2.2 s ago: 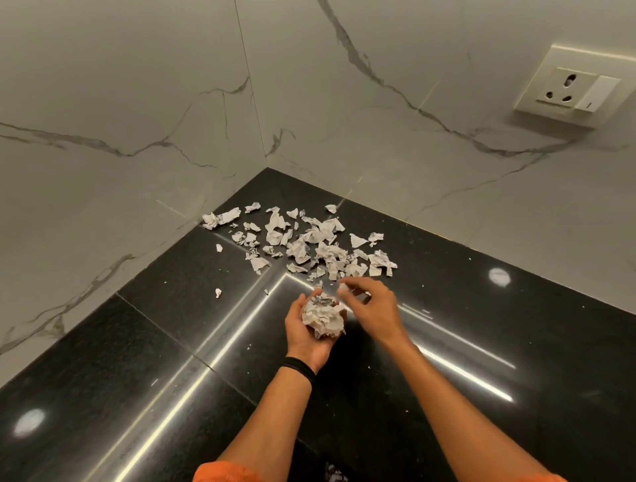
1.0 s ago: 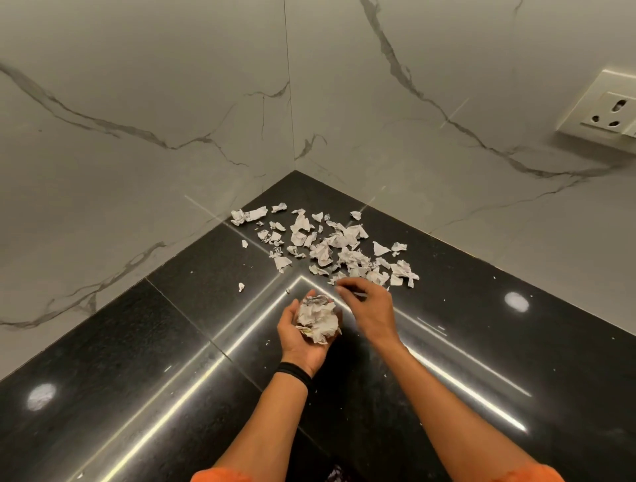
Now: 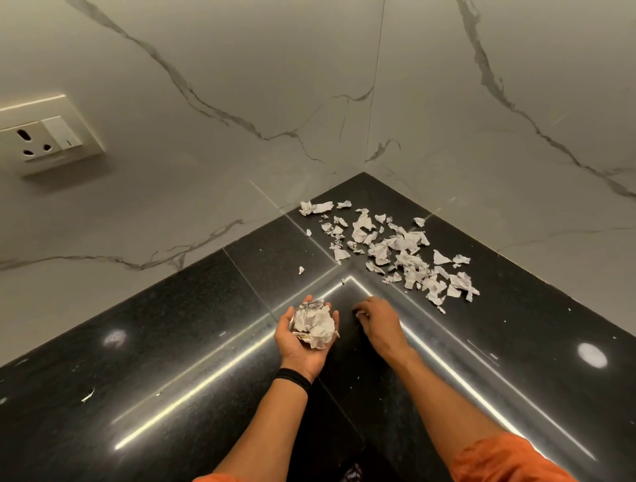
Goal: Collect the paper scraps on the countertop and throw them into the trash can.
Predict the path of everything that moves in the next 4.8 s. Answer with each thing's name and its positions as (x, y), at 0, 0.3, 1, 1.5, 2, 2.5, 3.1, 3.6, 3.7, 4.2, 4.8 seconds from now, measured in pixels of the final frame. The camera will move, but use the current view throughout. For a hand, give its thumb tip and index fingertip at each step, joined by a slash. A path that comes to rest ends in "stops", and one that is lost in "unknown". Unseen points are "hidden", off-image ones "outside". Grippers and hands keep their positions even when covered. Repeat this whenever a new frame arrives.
handful of white paper scraps: (313, 324) (337, 317) (368, 346) (358, 428) outside outside outside outside outside outside hidden
left hand: (298, 307)/(315, 298) (322, 301)/(343, 294) (351, 337)/(371, 333) outside outside outside outside outside outside outside (362, 384)/(393, 376)
right hand: (359, 313)/(354, 312) (346, 289)/(345, 282) (380, 333)/(375, 328) outside outside outside outside outside outside outside (431, 420)/(421, 406)

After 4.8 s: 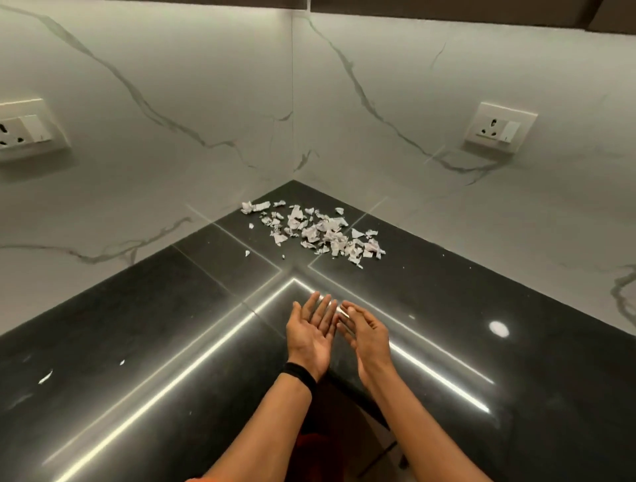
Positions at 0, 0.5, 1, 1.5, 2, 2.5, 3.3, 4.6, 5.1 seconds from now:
handful of white paper scraps: hidden hidden (354, 253) (357, 263) (335, 256) (331, 264) (331, 263) (349, 262) (340, 259)
left hand: (301, 302)/(323, 296) (308, 272)/(327, 271) (317, 253)/(332, 253) (326, 250)/(336, 251) (331, 252)/(340, 248) (327, 256)/(336, 253) (323, 251)/(339, 252) (345, 249)/(356, 252) (334, 250)/(346, 247)
right hand: (348, 312)/(342, 306) (347, 282)/(344, 276) (360, 265)/(355, 250) (359, 272)/(355, 270) (342, 255)/(340, 252) (360, 270)/(358, 265) (354, 268)/(350, 268) (370, 243)/(369, 236) (366, 258)/(363, 253)

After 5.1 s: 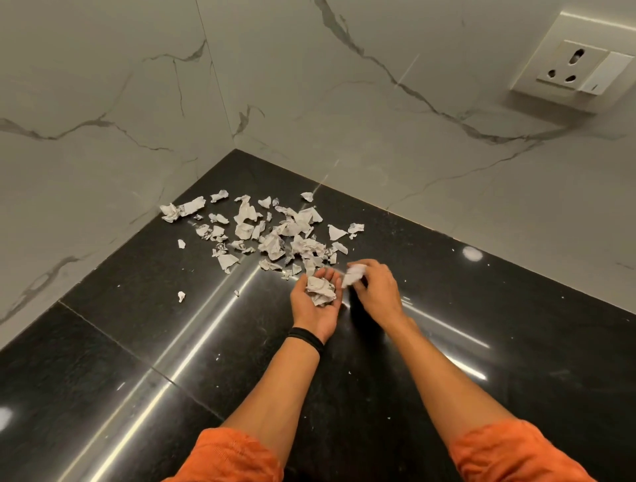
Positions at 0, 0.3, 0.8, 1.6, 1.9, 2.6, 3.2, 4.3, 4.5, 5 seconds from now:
handful of white paper scraps: (320, 290) (316, 294) (316, 294) (310, 297) (293, 288) (302, 294) (281, 292) (290, 296) stops
left hand: (309, 275)/(327, 270) (307, 277)/(324, 274) (312, 278)/(329, 278) (299, 281)/(321, 279) (280, 272)/(299, 268) (289, 275)/(307, 272) (272, 274)/(286, 271) (283, 279)/(295, 274) (281, 282)/(294, 276) (283, 280)/(298, 273)
right hand: (356, 279)/(350, 270) (360, 286)/(353, 282) (316, 299)/(313, 290) (307, 287)/(315, 285) (318, 258)/(315, 253) (325, 267)/(326, 263) (308, 282)/(305, 273) (319, 309)/(313, 294) (332, 315)/(324, 311) (288, 290)/(285, 277)

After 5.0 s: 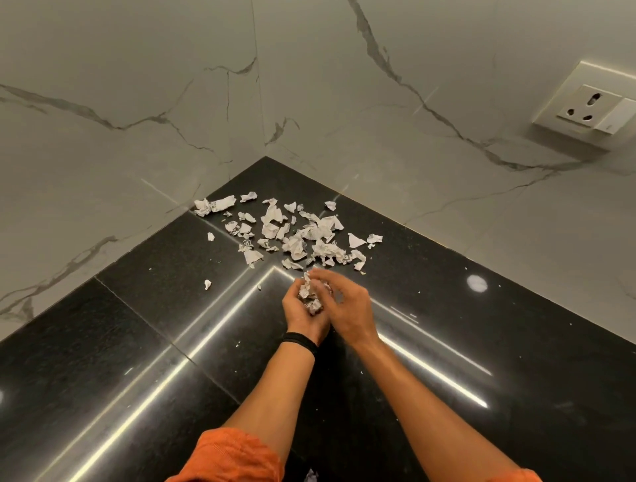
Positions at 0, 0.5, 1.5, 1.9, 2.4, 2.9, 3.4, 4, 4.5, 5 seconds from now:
handful of white paper scraps: (310, 295) (271, 290) (241, 310) (238, 305) (225, 311) (192, 320) (199, 305) (209, 291) (221, 288) (216, 275)
left hand: (306, 277)/(320, 273) (261, 276)/(272, 269) (227, 297)/(239, 287) (223, 293)/(236, 282) (208, 304)/(222, 288) (175, 314)/(188, 298) (179, 300)/(191, 286) (192, 284)/(204, 270) (209, 279)/(221, 267) (198, 270)/(211, 256)
right hand: (314, 285)/(312, 272) (305, 281)/(303, 283) (288, 278)/(283, 264) (283, 282)/(281, 280) (251, 273)/(246, 270) (223, 283)/(214, 272) (204, 287)/(198, 281) (252, 275)/(248, 273) (224, 284)/(215, 276) (245, 255)/(237, 252)

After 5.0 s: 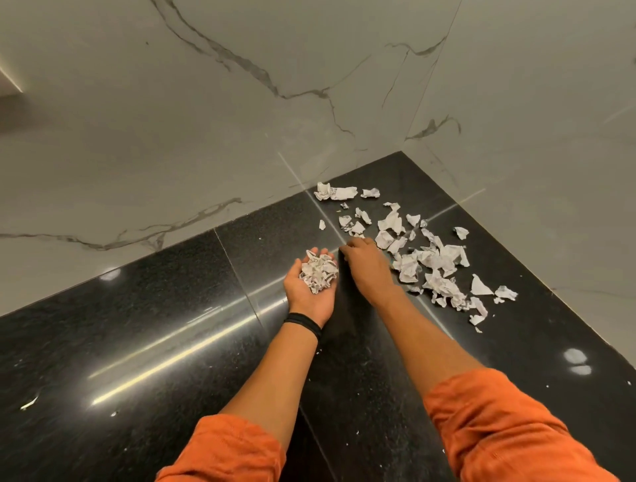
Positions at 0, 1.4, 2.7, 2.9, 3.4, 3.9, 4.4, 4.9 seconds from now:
handful of white paper scraps: (318, 271) (308, 247) (314, 244) (310, 240) (291, 243) (315, 255) (299, 261) (313, 275)
long white paper scrap: (344, 194) (344, 194) (324, 232) (313, 239) (293, 243) hidden hidden hidden
crumpled white paper scrap: (323, 192) (323, 192) (323, 192) (323, 192) (312, 214) (316, 247) hidden hidden
left hand: (304, 260)/(319, 249) (291, 237)/(306, 229) (307, 227)/(320, 220) (299, 229)/(311, 217) (279, 232)/(292, 221) (302, 236)/(322, 232) (284, 245)/(300, 238) (308, 249)/(329, 249)
right hand: (350, 258)/(343, 251) (333, 232)/(330, 229) (311, 231)/(316, 229) (322, 195)/(318, 210) (315, 214)/(313, 210) (310, 251)/(310, 239) (331, 274)/(326, 273) (306, 263)/(304, 255)

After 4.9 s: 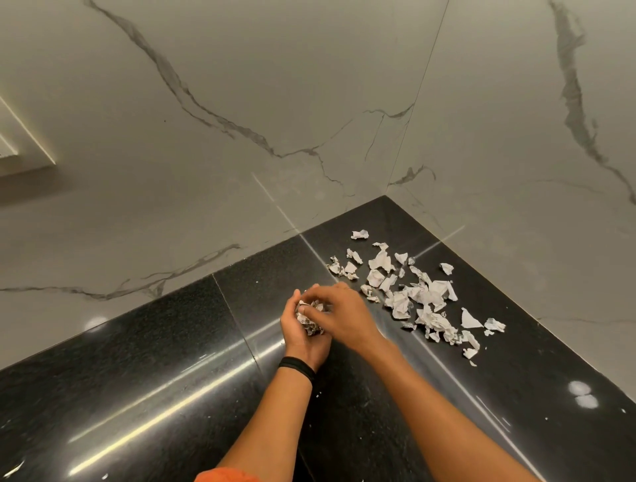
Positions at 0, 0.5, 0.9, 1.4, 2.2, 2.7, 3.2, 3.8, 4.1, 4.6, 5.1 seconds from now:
handful of white paper scraps: (310, 316) (306, 312) (313, 311) (304, 299) (323, 313) (313, 308) (299, 313) (323, 311) (315, 308) (312, 308) (327, 307)
left hand: (304, 290)/(324, 289) (294, 299)/(311, 291) (302, 294)/(318, 292) (294, 283)/(310, 278) (311, 294)/(328, 290) (303, 290)/(318, 285) (288, 295)/(303, 289) (313, 293)/(329, 288) (305, 289)/(322, 285) (303, 290)/(319, 286) (318, 287)/(335, 283)
right hand: (303, 304)/(301, 296) (339, 330)/(333, 323) (330, 291)/(330, 288) (335, 268)/(325, 257) (327, 292)/(325, 283) (350, 278)/(344, 269) (339, 320)/(336, 316) (337, 283)/(329, 273) (341, 273)/(341, 265) (352, 298)/(346, 295) (334, 277)/(329, 275)

